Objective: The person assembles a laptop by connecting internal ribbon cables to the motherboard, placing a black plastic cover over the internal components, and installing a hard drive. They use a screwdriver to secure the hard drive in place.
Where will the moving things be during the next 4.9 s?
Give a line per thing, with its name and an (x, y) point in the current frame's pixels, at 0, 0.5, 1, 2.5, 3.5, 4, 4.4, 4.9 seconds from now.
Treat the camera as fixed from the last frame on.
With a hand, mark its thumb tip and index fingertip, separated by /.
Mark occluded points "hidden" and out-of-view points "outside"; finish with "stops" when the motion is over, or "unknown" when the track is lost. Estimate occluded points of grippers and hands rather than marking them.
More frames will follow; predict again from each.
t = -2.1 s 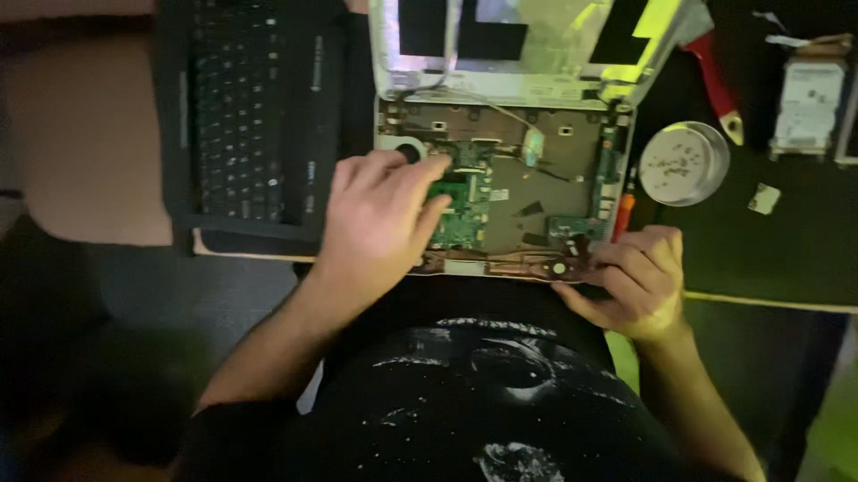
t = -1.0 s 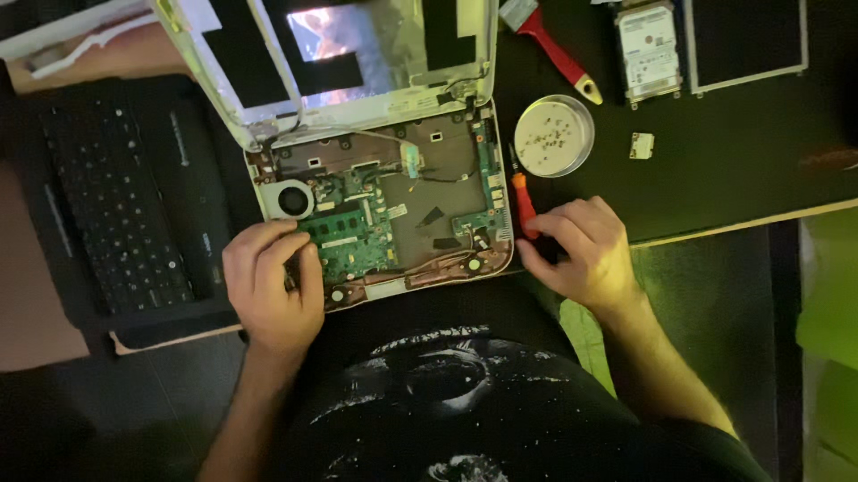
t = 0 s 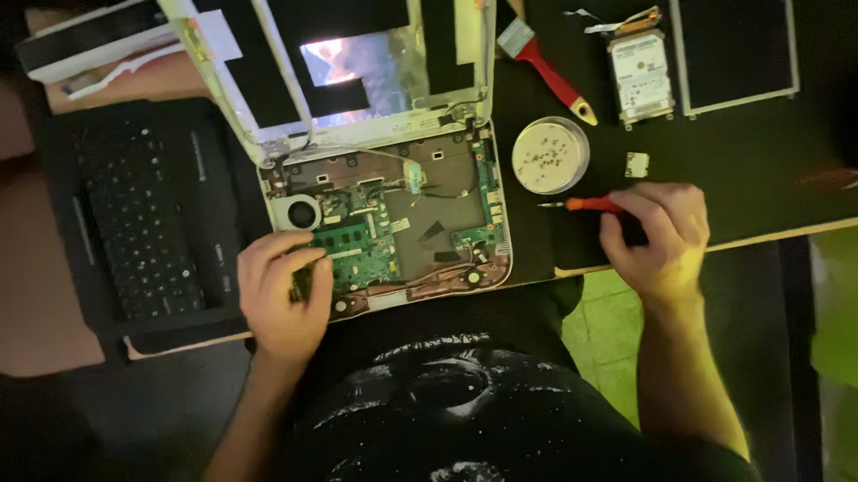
thin white ribbon cable: (606, 27) (606, 27) (588, 67) (419, 272) (409, 277) (342, 243) stops
left hand: (325, 253)/(320, 253) (376, 255)/(367, 258) (413, 267)/(404, 271) (408, 267)/(417, 269) (398, 279)/(403, 280) (309, 257)/(307, 266) (313, 255)/(314, 261) (315, 254)/(316, 260)
right hand: (614, 203)/(614, 198) (650, 31)/outside (599, 61)/(605, 66) (421, 276)/(420, 273) (416, 282)/(409, 276) (403, 246)/(403, 243) (392, 247)/(395, 247) (386, 247)/(392, 250)

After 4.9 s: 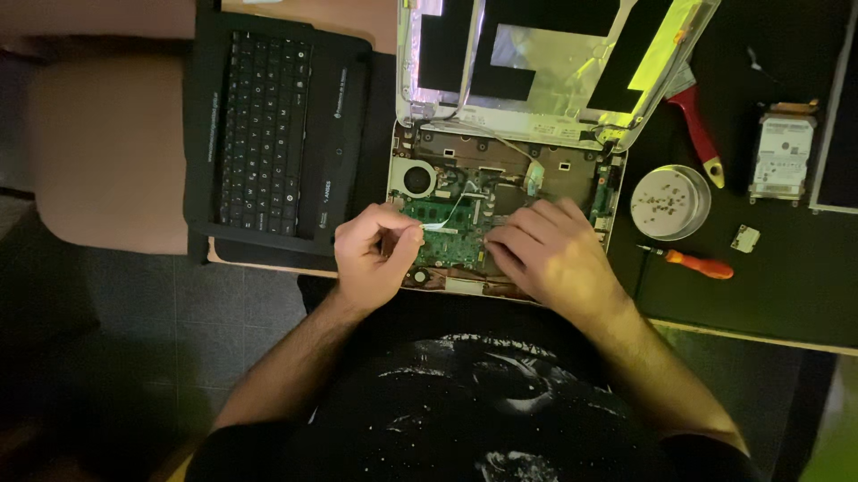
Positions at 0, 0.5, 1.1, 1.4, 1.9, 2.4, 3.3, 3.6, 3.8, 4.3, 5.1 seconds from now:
thin white ribbon cable: (449, 217) (451, 216) (450, 215) (450, 215) (475, 257) (480, 261) (494, 255) (489, 260) (487, 262) (487, 264) (496, 243)
left hand: (419, 225)/(418, 230) (418, 223)/(417, 228) (419, 222)/(418, 227) (418, 223)/(418, 228) (463, 257)/(460, 260) (475, 262)/(478, 263) (470, 259)/(474, 245) (477, 262)/(488, 257) (479, 263)/(485, 262) (480, 264)/(485, 266) (432, 237)/(438, 235)
right hand: (488, 238)/(494, 242) (488, 236)/(496, 239) (488, 232)/(500, 242) (489, 233)/(501, 242) (493, 281)/(499, 281) (486, 264)/(482, 261) (501, 260)/(496, 259) (498, 261)/(490, 265) (493, 262)/(487, 264) (491, 261)/(486, 262) (501, 243)/(503, 244)

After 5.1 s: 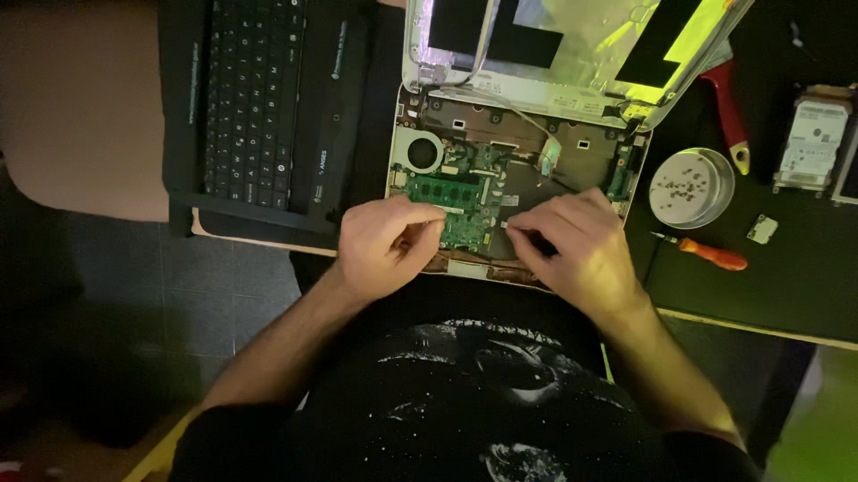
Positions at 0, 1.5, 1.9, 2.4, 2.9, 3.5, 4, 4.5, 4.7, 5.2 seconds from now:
thin white ribbon cable: (505, 225) (489, 221) (489, 223) (488, 223) (486, 225) (488, 225) (483, 225) (488, 227) (488, 226) (518, 220)

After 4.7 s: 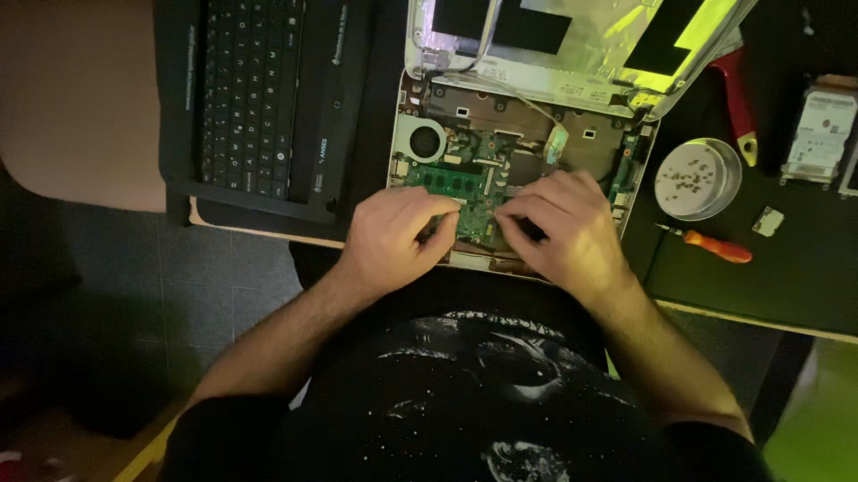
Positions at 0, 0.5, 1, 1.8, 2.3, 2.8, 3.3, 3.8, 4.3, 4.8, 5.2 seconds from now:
orange-handled screwdriver: (712, 245) (712, 245) (712, 243) (619, 229) (557, 211) (554, 216) (575, 218) (662, 240) (674, 229) stops
thin white ribbon cable: (495, 213) (525, 207) (525, 207) (525, 207) (525, 207) (525, 207) (525, 207) (525, 207) hidden hidden hidden
left hand: (456, 206)/(456, 212) (454, 210)/(454, 218) (489, 247)/(495, 231) (501, 260)/(492, 224) (500, 260)/(497, 221) (504, 257)/(496, 222) (501, 257)/(493, 232) (508, 226)/(510, 219) (550, 219)/(561, 221) (531, 215)/(549, 216) (549, 219)/(552, 219)
right hand: (501, 207)/(502, 215) (526, 225)/(527, 225) (717, 248)/(727, 242) (616, 233)/(611, 212) (518, 205)/(551, 197) (510, 210)/(546, 200) (530, 212)/(566, 205) (633, 254)/(656, 250) (656, 238)/(678, 225) (662, 232)/(679, 226) (658, 231)/(679, 225)

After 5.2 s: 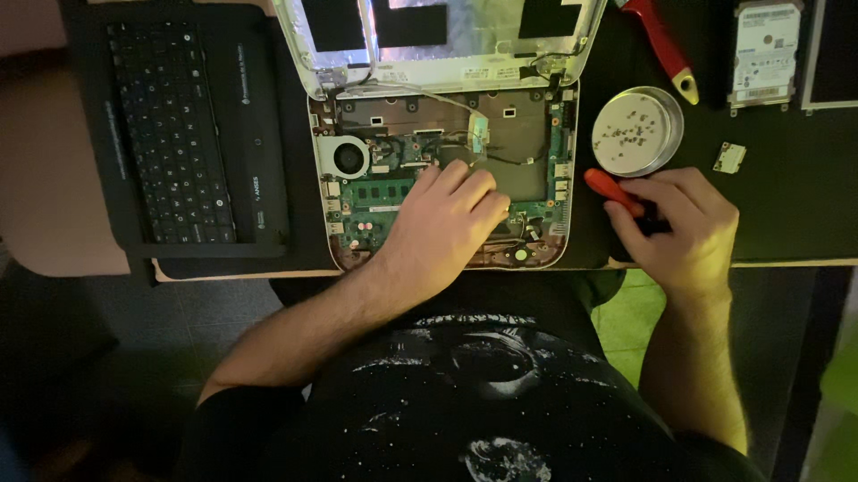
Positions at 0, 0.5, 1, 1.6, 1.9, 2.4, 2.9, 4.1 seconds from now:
orange-handled screwdriver: (617, 193) (616, 193) (616, 193) (616, 192) (616, 193) (616, 193) (615, 193) (649, 203)
right hand: (610, 196)/(628, 187) (612, 196)/(627, 186) (612, 196)/(627, 187) (611, 196)/(628, 184) (611, 195)/(625, 186) (613, 194)/(628, 183) (611, 195)/(627, 182) (640, 212)/(651, 201)

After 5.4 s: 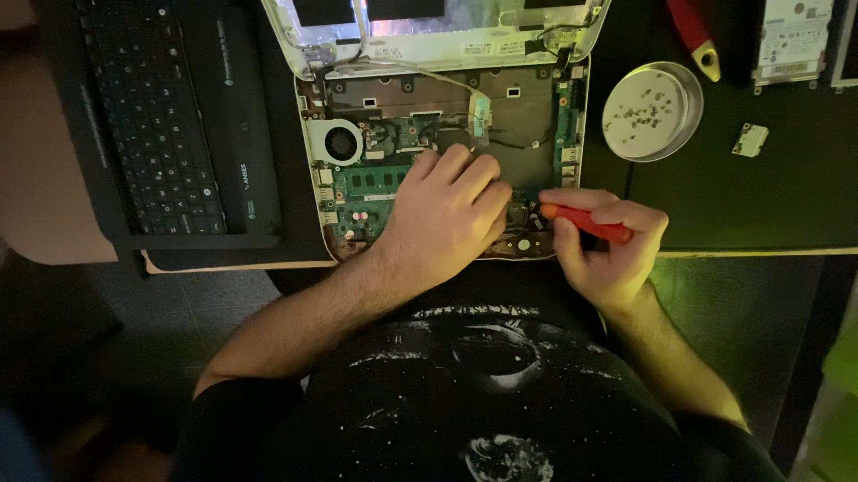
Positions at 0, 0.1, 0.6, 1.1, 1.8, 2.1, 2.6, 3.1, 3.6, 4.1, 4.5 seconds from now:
left hand: (506, 189)/(494, 194) (508, 195)/(498, 194) (513, 194)/(493, 195) (515, 191)/(494, 194) (515, 194)/(498, 193) (518, 219)/(502, 204) (503, 226)/(499, 211) (501, 231)/(498, 212) (504, 221)/(502, 201) (482, 221)/(496, 158) (485, 226)/(502, 174)

